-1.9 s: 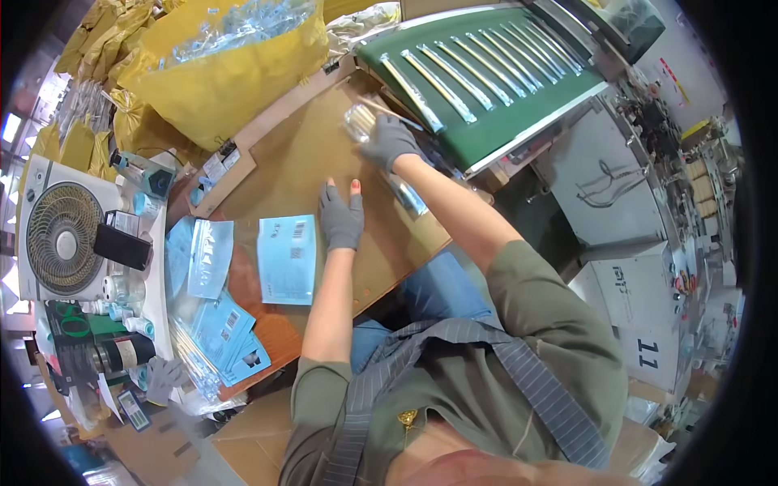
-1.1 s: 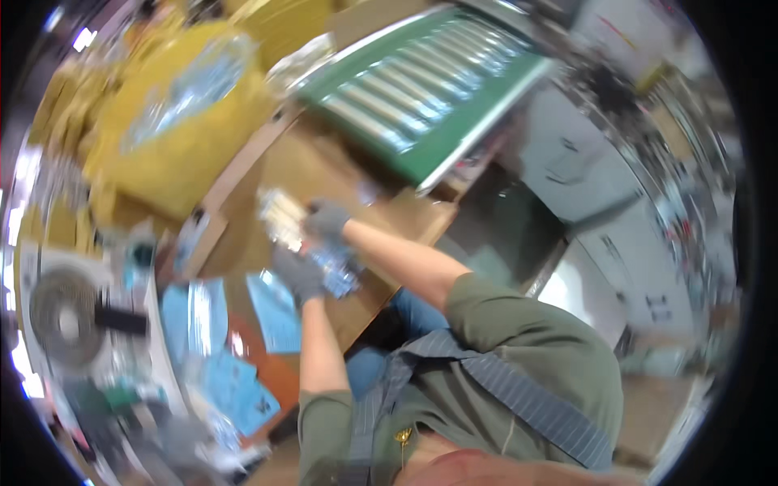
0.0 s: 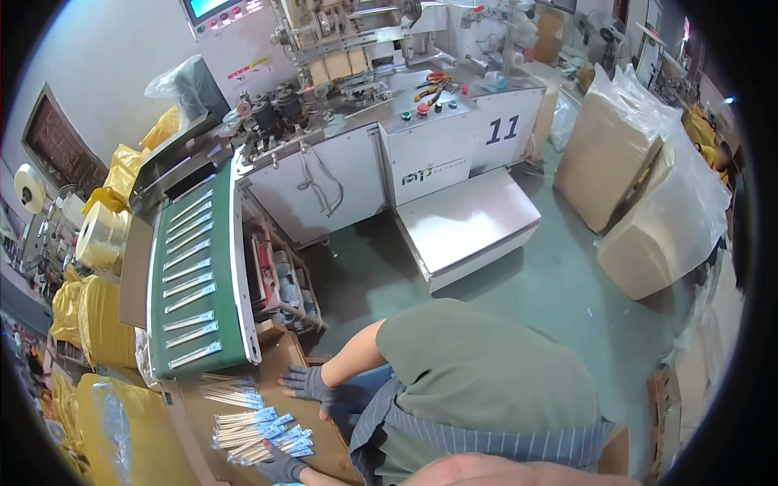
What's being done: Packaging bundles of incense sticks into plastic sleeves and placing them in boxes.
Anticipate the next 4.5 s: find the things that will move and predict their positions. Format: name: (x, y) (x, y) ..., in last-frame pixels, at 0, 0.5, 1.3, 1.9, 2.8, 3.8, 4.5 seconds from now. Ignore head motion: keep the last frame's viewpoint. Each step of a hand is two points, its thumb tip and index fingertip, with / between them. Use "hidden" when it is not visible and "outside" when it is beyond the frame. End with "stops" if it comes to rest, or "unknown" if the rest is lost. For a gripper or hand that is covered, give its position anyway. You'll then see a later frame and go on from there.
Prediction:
bundle of wrapped sticks: (258, 435) (258, 435) (260, 435) (263, 441) (337, 437) (374, 440) outside
left hand: (264, 442)/(254, 458) (272, 445)/(257, 459) (280, 439)/(257, 458) (238, 444)/(242, 441) (340, 441)/(326, 438) (339, 475)/(334, 478) outside
right hand: (327, 419)/(285, 389) (275, 401)/(250, 389) (206, 345)/(188, 330) (239, 448)/(247, 443) (295, 444)/(302, 447) (326, 468)/(329, 472) (262, 472)/(257, 468)

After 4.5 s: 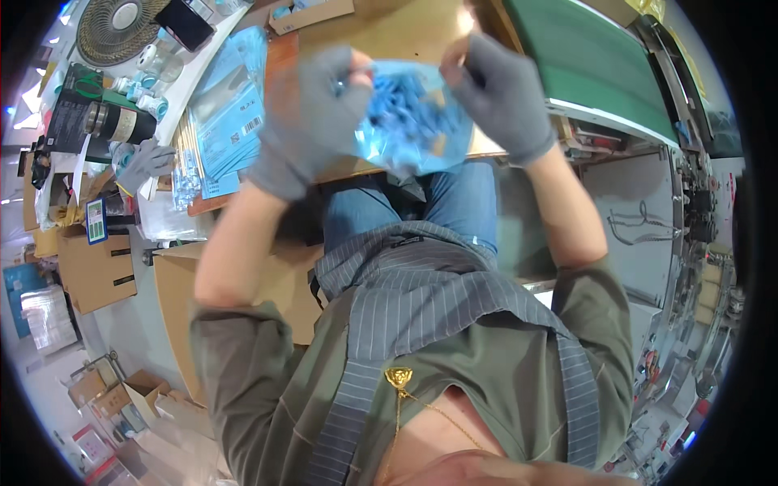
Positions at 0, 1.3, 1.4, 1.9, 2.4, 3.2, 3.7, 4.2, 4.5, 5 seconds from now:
bundle of wrapped sticks: (410, 115) (225, 306) (235, 290) hidden hidden hidden hidden hidden hidden hidden
blue and clear plastic sleeve: (411, 119) (227, 312) (229, 300) hidden hidden hidden hidden hidden hidden hidden
left hand: (367, 79)/(365, 67) (235, 328)/(240, 323) (232, 301)/(233, 303) (253, 152)/(244, 133) (246, 147)/(235, 151) (368, 99)/(344, 77) (353, 85)/(328, 71) (361, 77)/(349, 64) (364, 80)/(340, 65) (373, 86)/(348, 70)
right hand: (451, 71)/(457, 67) (315, 133)/(297, 89) (348, 129)/(331, 89) (431, 177)/(430, 156) (461, 163)/(459, 149) (478, 118)/(501, 99) (464, 126)/(488, 110) (459, 124)/(488, 104) (458, 124)/(489, 104) (469, 153)/(494, 137)

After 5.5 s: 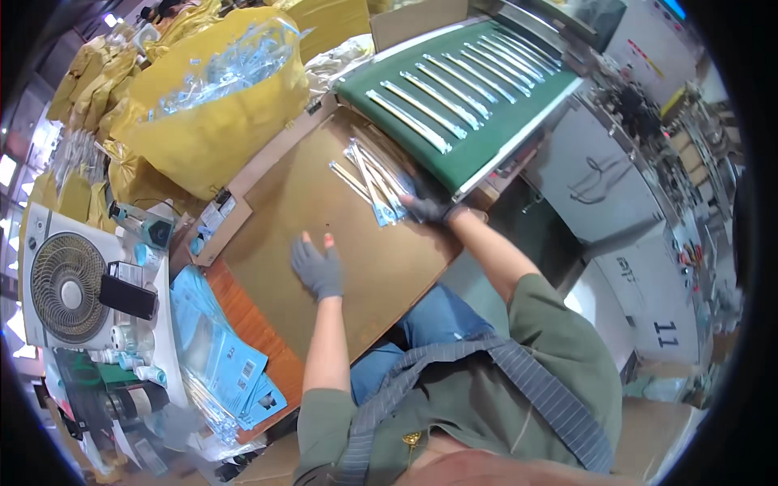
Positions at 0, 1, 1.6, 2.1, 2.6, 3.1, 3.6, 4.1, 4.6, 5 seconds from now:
bundle of wrapped sticks: (373, 182) (337, 226) stops
left hand: (328, 236)/(301, 234) (309, 242)/(289, 242) stops
right hand: (401, 199)/(404, 161) (395, 261)/(399, 236) (393, 262)/(398, 242) (394, 262)/(399, 242) stops

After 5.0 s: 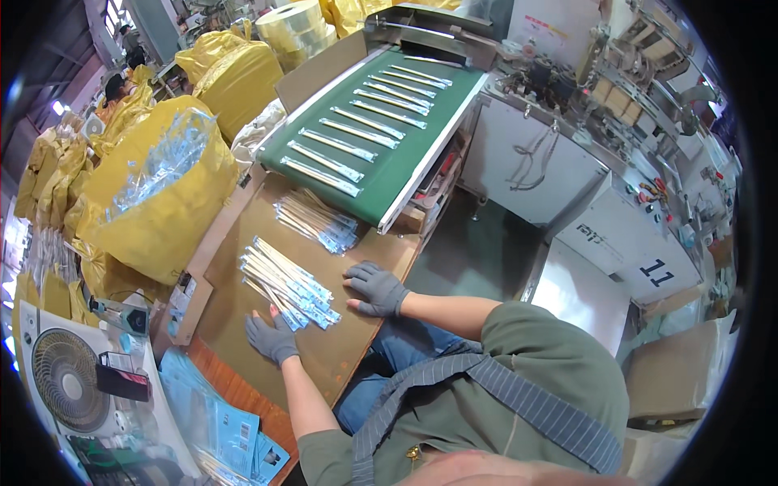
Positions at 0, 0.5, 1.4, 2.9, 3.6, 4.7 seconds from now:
bundle of wrapped sticks: (288, 284) (288, 284) (295, 272) (357, 407) (359, 412) (358, 387)
blue and clear plastic sleeve: (209, 416) (209, 416) (209, 416) (208, 426) (223, 396) (331, 365)
left hand: (271, 309)/(253, 313) (276, 316)/(255, 317) (282, 292)/(263, 297) (254, 445)/(250, 444) (254, 395)/(260, 400) (353, 405)/(347, 394)
right hand: (351, 303)/(350, 285) (371, 187)/(363, 156) (294, 235)/(297, 209) (308, 381)/(317, 378) (305, 402)/(286, 399) (376, 391)/(379, 380)

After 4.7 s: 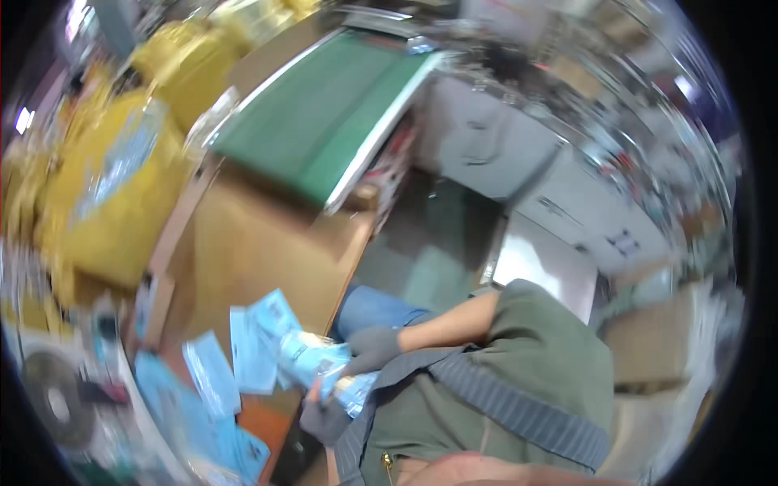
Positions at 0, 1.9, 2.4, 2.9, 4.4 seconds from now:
bundle of wrapped sticks: (328, 368) outside hidden hidden hidden
blue and clear plastic sleeve: (298, 346) outside hidden hidden hidden
bundle of wrapped sticks: hidden hidden (316, 133) (312, 125) (279, 217)
left hand: (324, 387)/(317, 376) outside (226, 480)/(218, 473) (284, 325)/(281, 315) (198, 365)/(209, 364)
right hand: (345, 372)/(348, 360) (258, 406)/(222, 390) (329, 299)/(324, 291) (334, 121)/(342, 116) (287, 355)/(281, 348)

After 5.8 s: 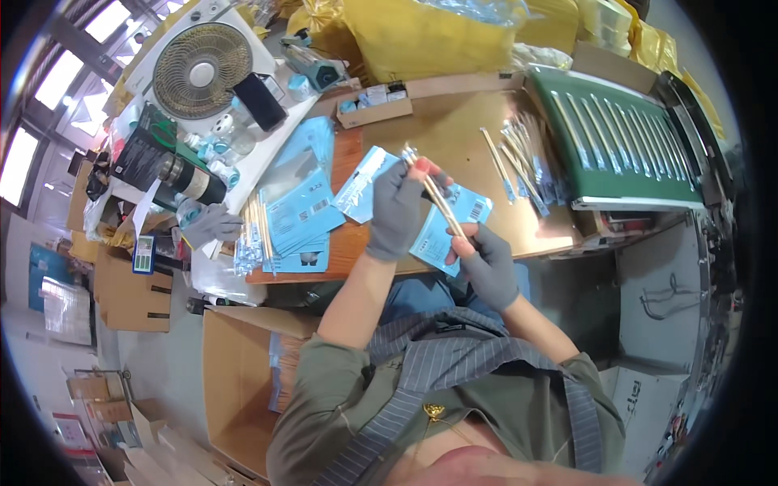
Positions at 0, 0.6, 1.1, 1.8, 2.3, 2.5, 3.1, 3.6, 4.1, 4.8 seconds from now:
blue and clear plastic sleeve: (411, 209) (405, 208) (401, 199) (436, 175) (387, 134) (371, 153) (376, 167) stops
bundle of wrapped sticks: (528, 162) (528, 162) (528, 162) (528, 162) (528, 162) (528, 162) (473, 160) (482, 163) stops
single wrapped stick pair: (439, 200) (515, 179) (515, 180) (515, 180) (515, 180) (515, 180) hidden hidden hidden hidden
left hand: (421, 163)/(436, 173) (463, 260)/(454, 242) (432, 232)/(422, 242) (429, 247)/(413, 252) (408, 204)/(393, 207) (383, 205)/(374, 205) (460, 168)/(441, 154) (466, 169)/(440, 148) (472, 172)/(442, 146) (473, 192)/(450, 153)
right hand: (461, 239)/(453, 234) (511, 220)/(516, 211) (455, 247)/(448, 232) (418, 226)/(414, 183) (396, 203)/(396, 192) (428, 189)/(418, 187) (489, 146)/(504, 139) (507, 229)/(525, 211) (507, 229)/(523, 213) (660, 160)/(686, 165)

